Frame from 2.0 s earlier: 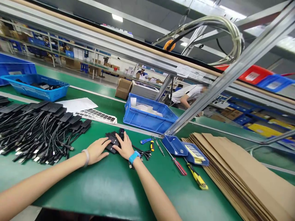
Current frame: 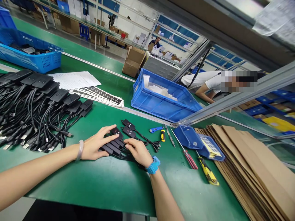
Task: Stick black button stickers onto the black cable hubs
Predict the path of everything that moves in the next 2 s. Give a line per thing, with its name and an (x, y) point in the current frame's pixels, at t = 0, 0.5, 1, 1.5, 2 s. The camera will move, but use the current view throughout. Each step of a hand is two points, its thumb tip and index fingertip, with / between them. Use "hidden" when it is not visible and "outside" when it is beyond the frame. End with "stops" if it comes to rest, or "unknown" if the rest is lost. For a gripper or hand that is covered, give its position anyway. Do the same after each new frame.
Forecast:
left hand: (108, 153)/(119, 136) (107, 159)/(119, 136) (107, 157)/(119, 137) (107, 157)/(120, 134) (105, 157)/(115, 131)
right hand: (126, 145)/(122, 144) (129, 145)/(124, 143) (130, 143)/(129, 140) (123, 135)/(119, 128) (105, 163)/(115, 130)

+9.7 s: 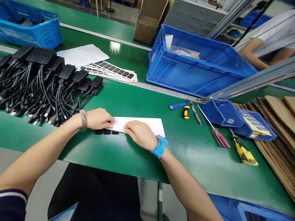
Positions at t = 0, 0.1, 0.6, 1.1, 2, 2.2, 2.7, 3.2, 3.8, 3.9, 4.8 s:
white sheet of black button stickers: (131, 125) (130, 127) (129, 128) (125, 127) (130, 129) (131, 129) (133, 127) (131, 122) (138, 114) (138, 113) (131, 95)
black button sticker: hidden hidden hidden hidden hidden hidden hidden hidden (171, 122) (169, 121) (174, 109)
left hand: (112, 126)/(107, 128) (113, 128)/(109, 127) (120, 131)/(115, 127) (121, 129)/(114, 129) (118, 128)/(111, 129) (118, 127)/(111, 130) (117, 125)/(110, 126) (110, 115)/(110, 112) (107, 104)/(103, 85) (106, 104)/(103, 86) (98, 90)/(99, 86)
right hand: (124, 129)/(125, 133) (121, 129)/(122, 133) (124, 129)/(123, 132) (128, 130)/(130, 132) (142, 136)/(142, 137) (145, 137)/(145, 138) (149, 132)/(148, 134) (155, 125)/(154, 128) (178, 110)/(172, 113) (175, 113)/(171, 114) (186, 108)/(184, 109)

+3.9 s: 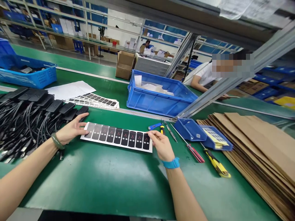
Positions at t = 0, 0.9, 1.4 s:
white sheet of black button stickers: (118, 137) (110, 122) (110, 122)
black cable hub: (83, 111) (83, 115) (73, 114)
black button sticker: (146, 142) (148, 131) (129, 127)
left hand: (90, 131)/(89, 114) (83, 118)/(84, 115) (80, 117)/(83, 116)
right hand: (150, 134)/(148, 135) (154, 130)/(155, 131) (135, 123)/(136, 125)

